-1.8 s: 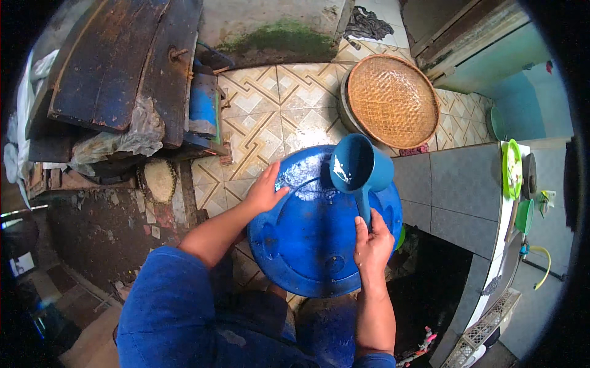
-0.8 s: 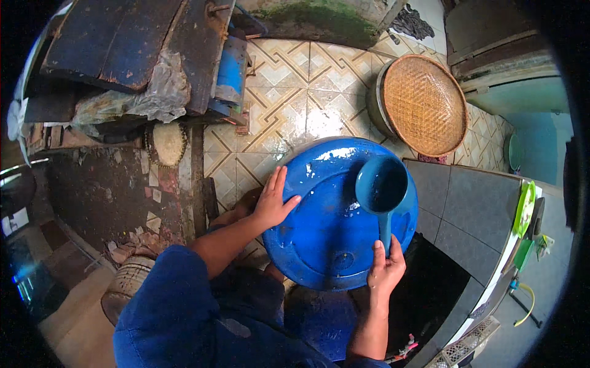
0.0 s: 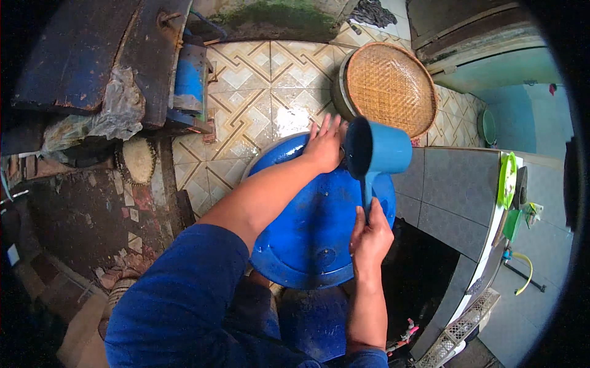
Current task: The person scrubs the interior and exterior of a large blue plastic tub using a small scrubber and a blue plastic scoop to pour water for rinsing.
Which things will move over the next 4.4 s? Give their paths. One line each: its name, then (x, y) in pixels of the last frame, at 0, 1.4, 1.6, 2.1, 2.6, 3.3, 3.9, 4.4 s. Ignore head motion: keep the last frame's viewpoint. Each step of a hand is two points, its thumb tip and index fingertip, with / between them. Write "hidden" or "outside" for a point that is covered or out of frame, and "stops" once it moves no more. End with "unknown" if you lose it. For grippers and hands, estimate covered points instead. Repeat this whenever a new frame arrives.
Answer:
large blue plastic tub: (318, 212) (317, 210) (317, 211) (316, 195) (317, 191) (322, 195) (327, 202) (325, 199)
blue plastic water scoop: (376, 152) (409, 238) (407, 235) (360, 283) outside (332, 360) (371, 318) (378, 175)
left hand: (340, 156)/(341, 128) (242, 220)/(221, 199) (248, 213)/(224, 194) (306, 131)/(301, 102) (256, 171)/(250, 142) (271, 197)/(262, 167) (322, 143)/(310, 113) (340, 142)/(336, 111)
right hand: (362, 208)/(374, 198) (375, 247)/(379, 249) (366, 247)/(373, 249) (322, 295)/(326, 294) outside (320, 367)/(318, 364) (351, 355)/(351, 348) (374, 236)/(376, 228)

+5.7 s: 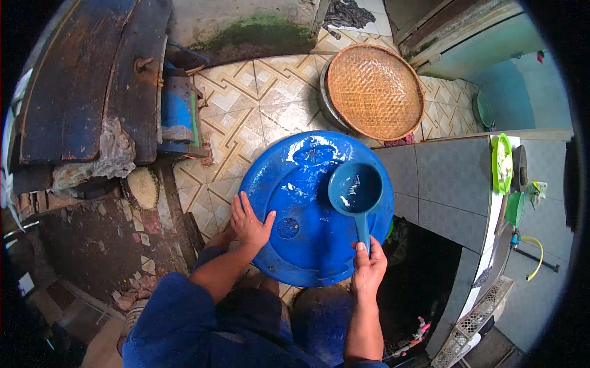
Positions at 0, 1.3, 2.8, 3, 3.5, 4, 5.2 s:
large blue plastic tub: (315, 209) (321, 179) (317, 178) (313, 177) (319, 179) (320, 176) (317, 170)
blue plastic water scoop: (356, 191) (297, 135) (373, 210) (362, 212) (376, 242) (410, 341) (354, 362)
left hand: (273, 213)/(240, 192) (274, 142)/(254, 118) (252, 131)/(233, 110) (270, 133)/(259, 109) (282, 149)/(281, 123) (270, 212)/(248, 213) (266, 229)/(239, 212)
right hand: (360, 242)/(361, 236) (305, 197)/(316, 184) (355, 264)/(363, 257) (350, 267)/(357, 262) (356, 290)/(362, 285) (380, 354)/(383, 355) outside

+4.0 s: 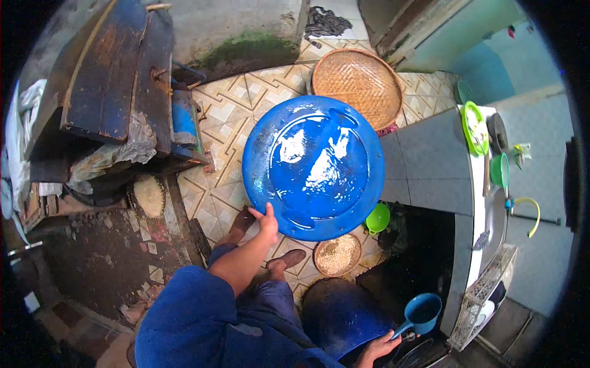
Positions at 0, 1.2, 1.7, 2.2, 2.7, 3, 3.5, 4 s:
large blue plastic tub: (313, 168) (310, 162) (311, 163) (303, 159) stops
blue plastic water scoop: (422, 314) (371, 351) (392, 329) (319, 199) (366, 149) (395, 161) (489, 220) (492, 221)
left hand: (271, 203)/(251, 207) (269, 218)/(243, 206) (287, 207)/(247, 198) (265, 173)/(247, 148) (280, 173)/(267, 151) (279, 172)/(266, 150) stops
right hand: (394, 331)/(397, 333) (364, 364)/(361, 359) (377, 363)/(378, 358) (335, 246)/(339, 240) (352, 205)/(360, 196) (385, 213)/(387, 209) (477, 256)/(471, 252) (493, 259)/(482, 245)

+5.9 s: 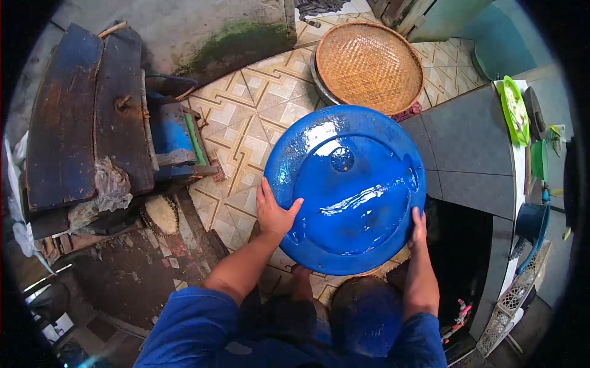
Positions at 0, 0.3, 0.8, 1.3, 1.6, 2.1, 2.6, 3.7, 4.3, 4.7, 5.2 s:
large blue plastic tub: (345, 190) (338, 190) (328, 186) (338, 211) (343, 213) (312, 201) (277, 172) (287, 175) (330, 223) (384, 295) (415, 354)
left hand: (299, 200)/(262, 177) (290, 191)/(253, 166) (277, 172)/(248, 139) (309, 179)/(294, 143) (294, 184)/(279, 158) (244, 170)/(232, 154) (231, 151)/(224, 135) (241, 230)/(224, 190) (184, 184)/(201, 179) (199, 199)/(231, 202) (208, 259)/(254, 268)
right hand: (419, 210)/(418, 208) (404, 216)/(409, 212) (400, 202)/(404, 203) (394, 247)/(395, 245) (395, 249)/(394, 248) (374, 256)/(387, 250) (261, 251)/(320, 242) (343, 231)/(330, 227) (413, 294)/(406, 294) outside unknown

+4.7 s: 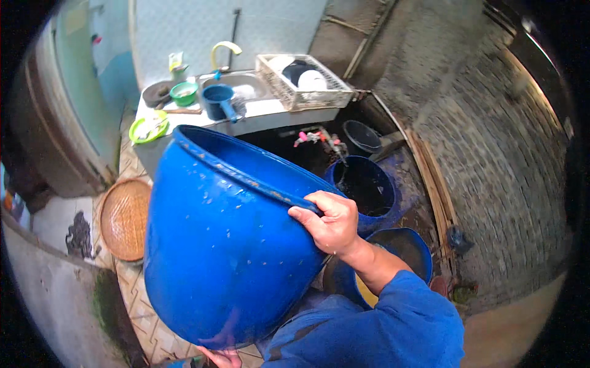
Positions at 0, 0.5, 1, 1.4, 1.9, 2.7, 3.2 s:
large blue plastic tub: (242, 235) (285, 210) (370, 202) (430, 196) (478, 190) (453, 155) (437, 151)
left hand: (197, 347)/(205, 331) (218, 342)/(236, 318) (263, 320)/(290, 303) (314, 279)/(335, 270) (378, 226)/(392, 235) (392, 194)/(405, 208) (401, 184)/(408, 200)
right hand: (291, 212)/(306, 209) (409, 227)/(423, 212) (487, 211)/(484, 204) (525, 217)/(524, 207) (545, 238)/(550, 225) (502, 150)/(504, 152) (466, 140)/(470, 141)

